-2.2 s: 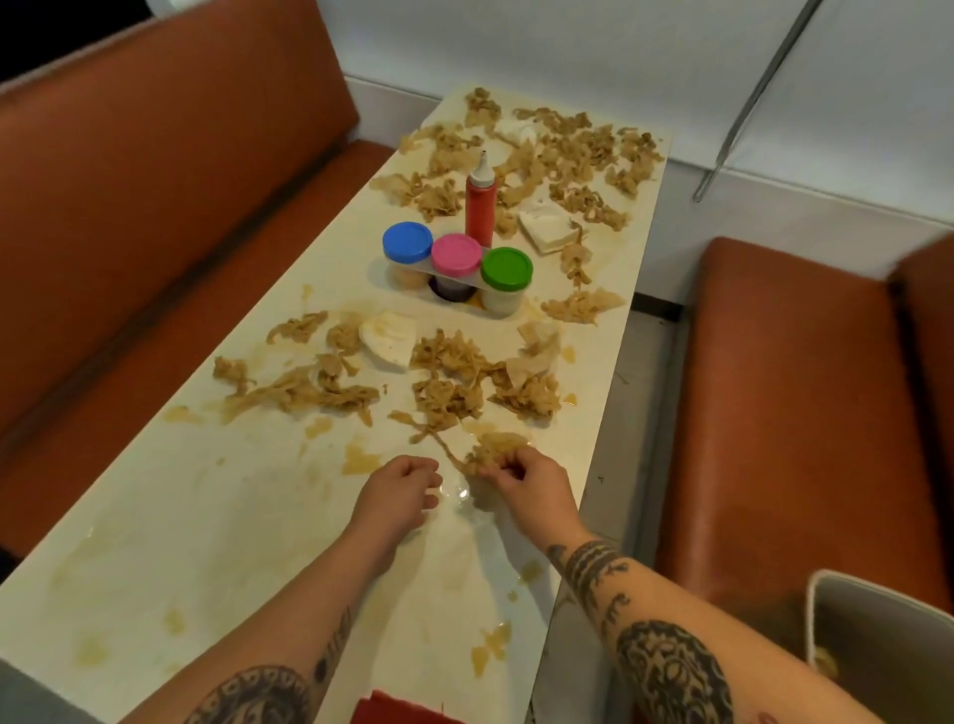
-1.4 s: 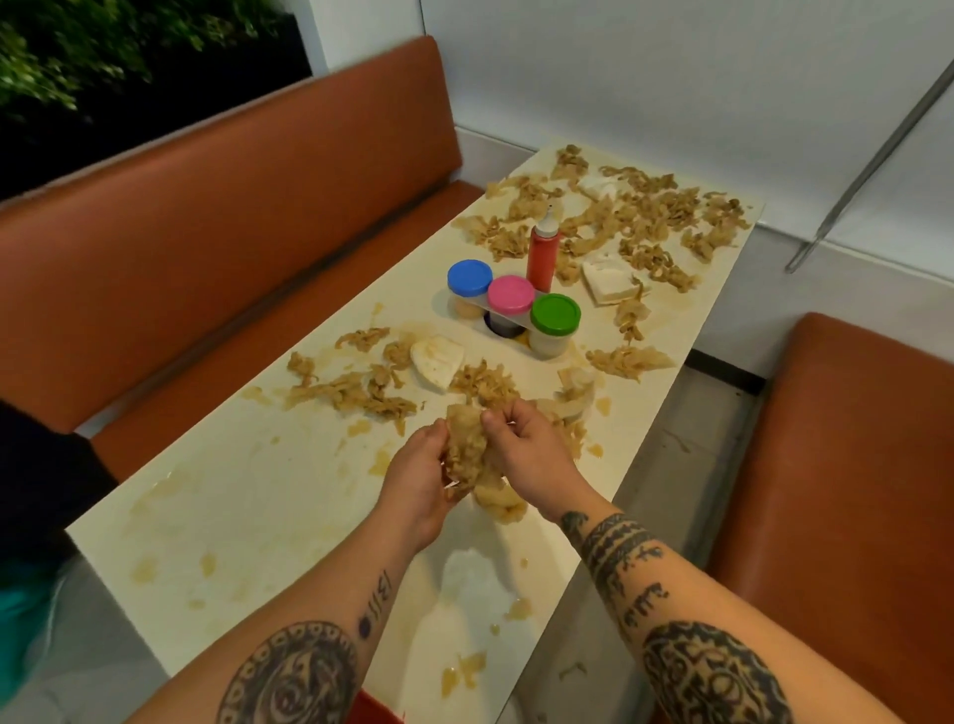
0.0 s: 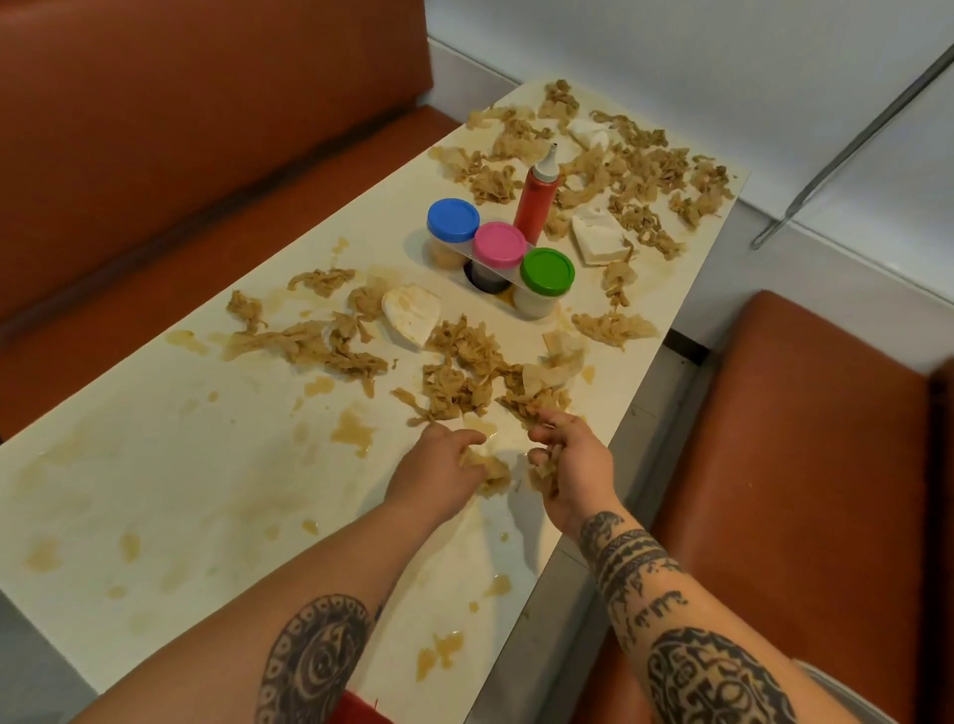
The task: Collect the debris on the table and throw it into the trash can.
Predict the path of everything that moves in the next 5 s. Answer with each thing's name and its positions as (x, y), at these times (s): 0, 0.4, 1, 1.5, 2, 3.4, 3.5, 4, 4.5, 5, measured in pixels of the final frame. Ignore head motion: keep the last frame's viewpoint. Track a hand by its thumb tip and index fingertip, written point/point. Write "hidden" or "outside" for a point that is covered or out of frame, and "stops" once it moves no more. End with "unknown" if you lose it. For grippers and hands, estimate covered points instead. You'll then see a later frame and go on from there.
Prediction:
crumpled brown tissue wad: (546, 473) (539, 466) (522, 460) (509, 455) (559, 469) outside outside hidden hidden hidden
soggy brown tissue scraps: (484, 470) (471, 468) (349, 437) (428, 414) (428, 442) hidden hidden hidden hidden hidden
shredded brown tissue clump: (534, 396) (534, 396) (534, 396) (534, 396) (534, 396) (534, 396) (534, 396) (534, 396) (498, 411) (459, 453)
left hand: (484, 461)/(483, 433) (466, 420)/(459, 449) (343, 412)/(341, 400) (449, 415)/(428, 396) (424, 414)/(420, 423) (849, 701)/(854, 713) (819, 670)/(826, 682) (610, 488)/(617, 494) (444, 452)/(455, 451) (406, 433)/(413, 417)
right hand: (552, 431)/(535, 416) (564, 397)/(529, 419) (422, 433)/(431, 440) (507, 438)/(518, 440) (546, 436)/(540, 438) outside (874, 704)/(854, 703) (637, 494)/(635, 488) (517, 426)/(508, 417) (508, 423)/(495, 445)

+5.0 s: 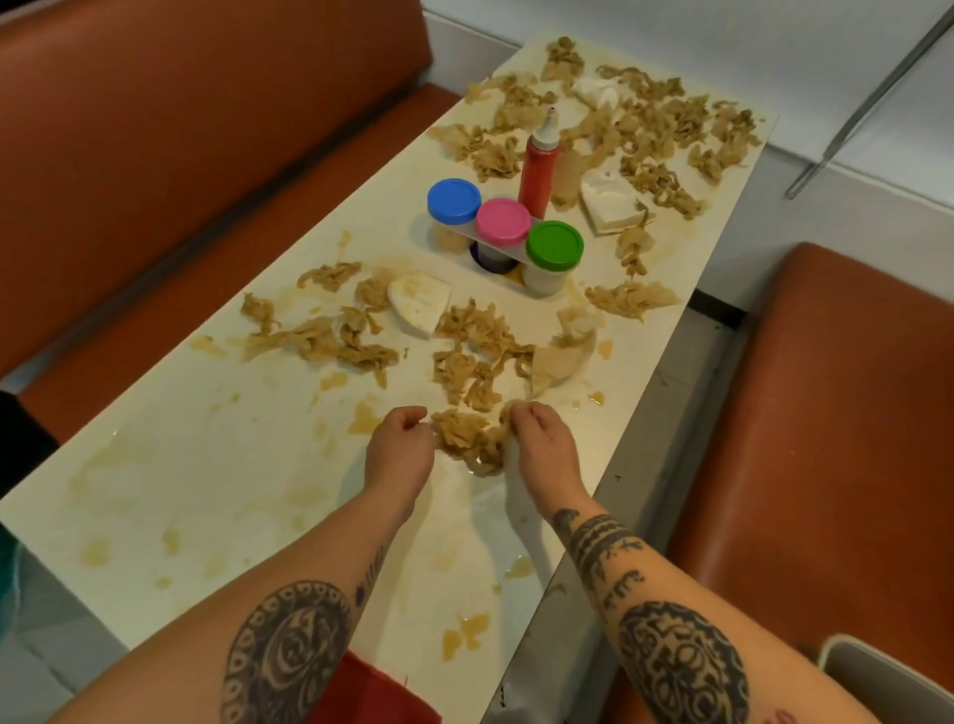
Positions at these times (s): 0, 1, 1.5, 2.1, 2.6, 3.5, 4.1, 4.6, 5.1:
shredded brown tissue clump: (473, 439) (458, 445) (496, 422) (507, 390) (506, 413) (602, 466) outside outside hidden
shredded brown tissue clump: (465, 376) (465, 376) (465, 376) (465, 376) (465, 376) (463, 391) (874, 609) outside hidden
left hand: (417, 422)/(424, 406) (367, 422)/(388, 404) (434, 420)/(431, 397) (417, 411)/(403, 424) (401, 374)/(403, 376) (455, 374)/(475, 377) (904, 600)/(901, 586) outside/(940, 713) (777, 563)/(776, 573)
right hand: (517, 406)/(505, 429) (483, 450)/(490, 451) (507, 408)/(513, 422) (479, 387)/(501, 391) (484, 420)/(495, 423) (600, 449)/(596, 435) outside outside (844, 627)/(833, 619)

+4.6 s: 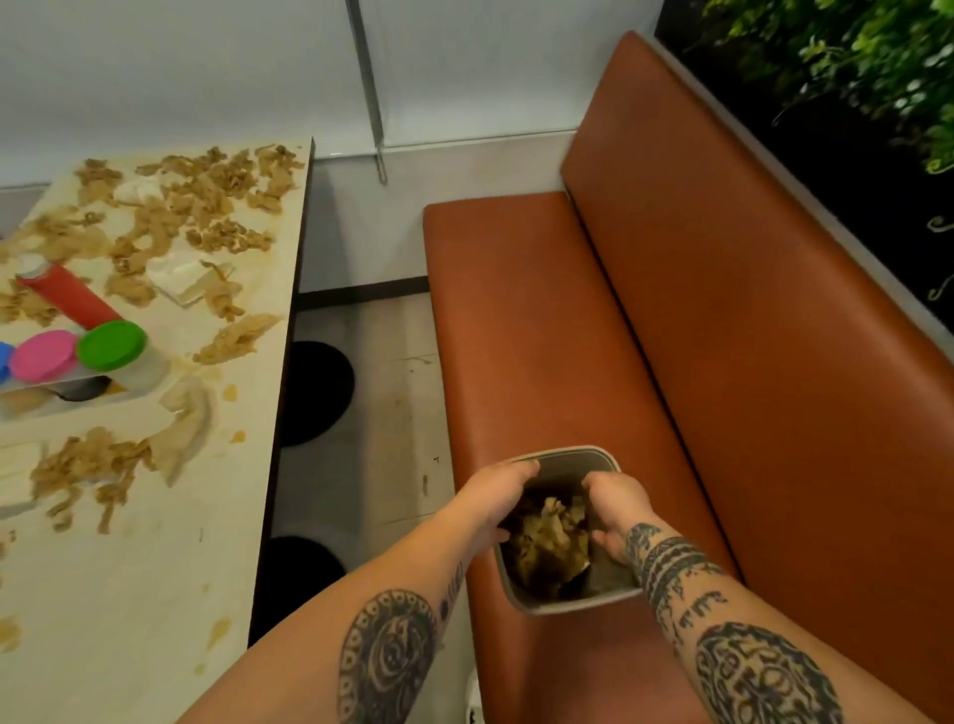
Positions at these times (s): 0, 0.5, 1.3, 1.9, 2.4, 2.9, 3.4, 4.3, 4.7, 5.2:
pale stained napkin: (179, 428) (179, 428) (179, 428) (162, 438) (146, 392) (141, 407) (125, 448) (133, 428) (106, 464) (37, 460)
stringy brown tissue scraps: hidden (105, 499) (105, 499) (96, 491) (116, 495) (83, 525) (21, 569) (66, 507) outside outside
ragged brown tissue piece: (89, 460) (89, 460) (89, 460) (89, 460) (89, 460) (89, 460) (89, 460) (89, 460) (84, 476) (59, 468)
left hand: (535, 463)/(530, 471) (359, 466)/(370, 472) (31, 574)/(51, 557) (85, 492)/(86, 481) (107, 495)/(106, 491) (59, 535)/(38, 540) outside (58, 512)/(56, 520) outside outside
right hand: (586, 486)/(582, 490) (449, 467)/(446, 467) (156, 461)/(182, 410) (173, 404)/(179, 406) (109, 346)/(165, 343) (73, 386)/(143, 378) (125, 457)/(148, 452) (103, 431)/(122, 420) (103, 479)/(124, 463) (37, 486)/(56, 472)

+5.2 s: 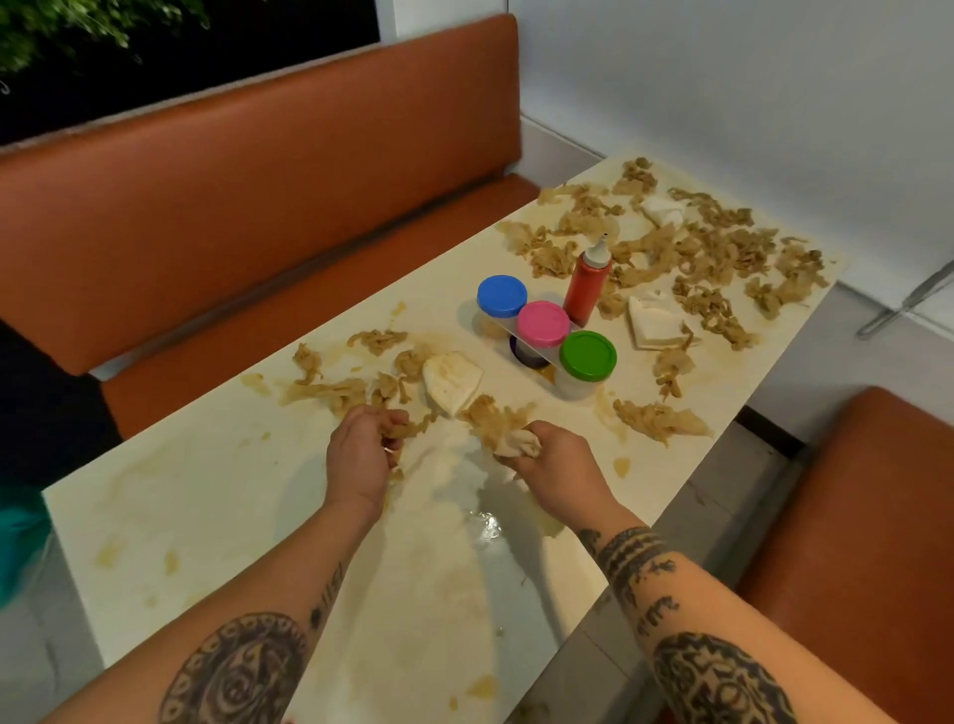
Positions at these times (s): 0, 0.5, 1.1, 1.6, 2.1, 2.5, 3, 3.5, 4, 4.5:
pale stained napkin: (517, 445) (535, 520) outside outside outside hidden hidden hidden hidden hidden
stringy brown tissue scraps: (400, 436) (390, 507) (711, 681) outside hidden hidden hidden hidden hidden hidden
ragged brown tissue piece: (492, 422) (486, 454) (486, 454) (486, 454) (486, 454) (486, 454) (486, 454) (476, 472) (483, 415) (475, 383)
left hand: (384, 428)/(399, 424) (382, 460)/(396, 466) (718, 621)/(724, 638) outside outside outside (395, 543)/(417, 536) (372, 480)/(384, 470) (384, 428)/(388, 418) (479, 408)/(486, 415)
right hand: (497, 456)/(515, 461) (507, 453)/(521, 465) outside outside outside outside (502, 546)/(499, 528) (471, 484)/(482, 455) (495, 394)/(507, 427) (497, 352)/(472, 374)

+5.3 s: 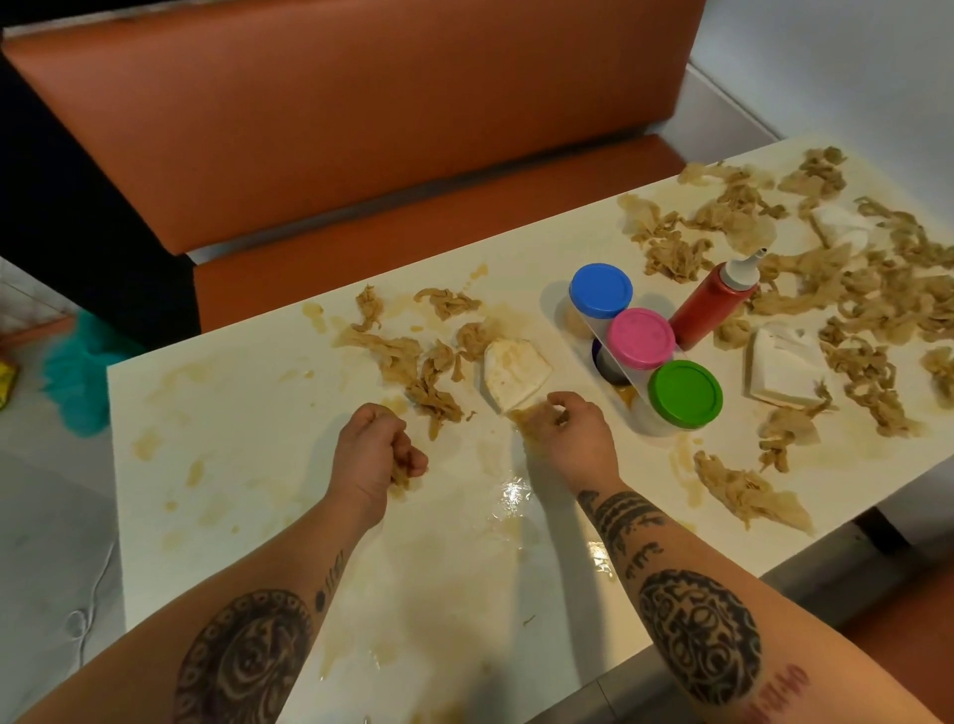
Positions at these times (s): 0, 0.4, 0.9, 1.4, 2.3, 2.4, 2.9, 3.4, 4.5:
twisted brown tissue scraps: (437, 405) (437, 405) (446, 411) (342, 444) (341, 482) (360, 487) (451, 558) outside outside
small brown tissue wad: (534, 419) (523, 431) (495, 427) (450, 418) (454, 496) (473, 510) outside outside outside
left hand: (397, 425)/(392, 434) (401, 422)/(398, 419) (432, 397)/(422, 399) (317, 426)/(309, 456) (301, 421)/(323, 465) (328, 416)/(349, 463) (457, 485)/(451, 545) outside outside
right hand: (533, 414)/(544, 403) (517, 439)/(531, 452) (485, 431)/(498, 445) (451, 426)/(453, 410) (446, 468)/(460, 491) (472, 476)/(482, 498) (666, 705)/(656, 695) outside outside

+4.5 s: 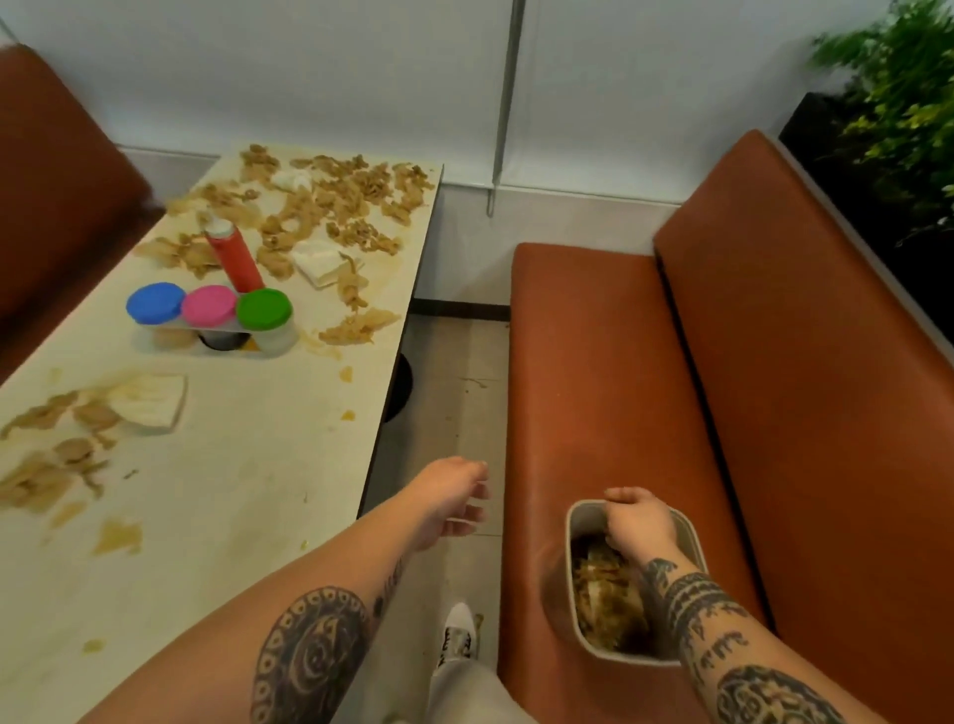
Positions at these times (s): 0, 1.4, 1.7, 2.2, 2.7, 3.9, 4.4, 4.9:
long brown tissue strip: (30, 484) (30, 484) (30, 484) (30, 484) (17, 496) (144, 393) (125, 389) (103, 385)
small crumpled brown tissue: (95, 412) (95, 412) (95, 412) (95, 412) (95, 412) (95, 412) (89, 417) (47, 388)
small twisted brown tissue: (79, 457) (79, 457) (79, 457) (93, 452) outside hidden (71, 498) (56, 514)
left hand: (486, 469)/(490, 479) (70, 522)/(70, 511) (49, 479)/(46, 475) (79, 461)/(88, 456) outside (123, 470)/(117, 470) (84, 477)/(86, 484) (15, 508)/(25, 510)
right hand: (608, 506)/(605, 501) (226, 429)/(224, 434) (147, 413)/(125, 411) (113, 394)/(103, 412) outside/(27, 443) (90, 355)/(89, 360) (93, 386)/(102, 386) outside/(27, 377)

